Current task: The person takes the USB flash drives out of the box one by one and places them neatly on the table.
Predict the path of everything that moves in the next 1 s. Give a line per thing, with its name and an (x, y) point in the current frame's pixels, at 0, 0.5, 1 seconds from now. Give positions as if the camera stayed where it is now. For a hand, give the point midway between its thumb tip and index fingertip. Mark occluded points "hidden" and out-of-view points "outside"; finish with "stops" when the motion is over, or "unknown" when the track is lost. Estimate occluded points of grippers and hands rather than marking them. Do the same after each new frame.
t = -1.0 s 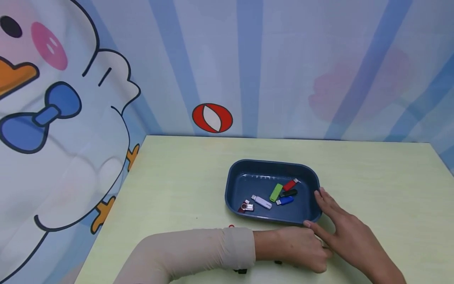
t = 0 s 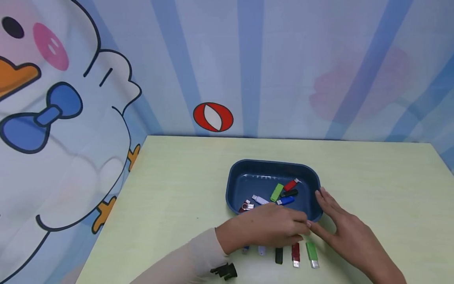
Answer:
left hand: (298, 229) (269, 196) (264, 194)

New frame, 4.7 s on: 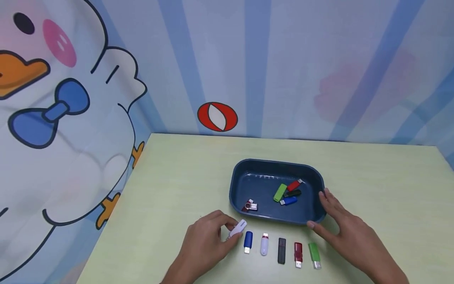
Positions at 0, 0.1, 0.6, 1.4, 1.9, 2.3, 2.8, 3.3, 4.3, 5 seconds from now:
lavender USB drive: (238, 229) (236, 233) (228, 248) (226, 264) (227, 266) (228, 264) (227, 265) (229, 260) (227, 268) (227, 268)
left hand: (238, 224) (236, 228) (230, 241) (227, 256) (229, 258) (229, 257) (229, 257) (226, 251) (228, 216) (243, 196)

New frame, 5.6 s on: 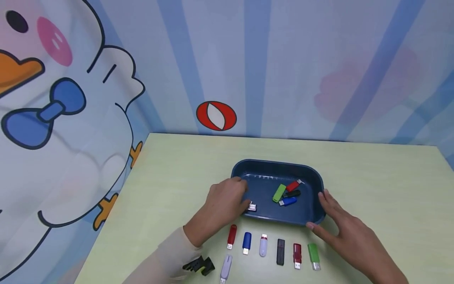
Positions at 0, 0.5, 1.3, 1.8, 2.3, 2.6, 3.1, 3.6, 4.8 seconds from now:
dark red and silver swivel USB drive: (252, 207) (252, 207) (254, 207) (255, 201) (256, 194) (257, 188) (257, 185) (255, 191) (244, 223)
left hand: (246, 193) (247, 196) (250, 194) (249, 194) (252, 193) (253, 188) (256, 183) (258, 185) (247, 215)

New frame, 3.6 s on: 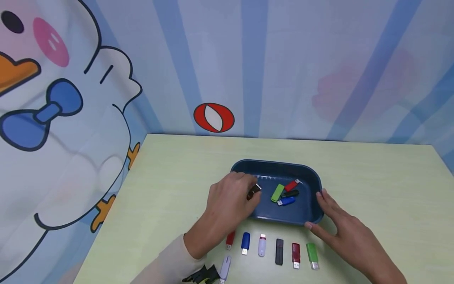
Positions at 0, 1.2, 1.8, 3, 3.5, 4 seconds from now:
dark red and silver swivel USB drive: (254, 191) (243, 224) (246, 250) (242, 268) stops
left hand: (256, 185) (246, 215) (246, 243) (244, 259) stops

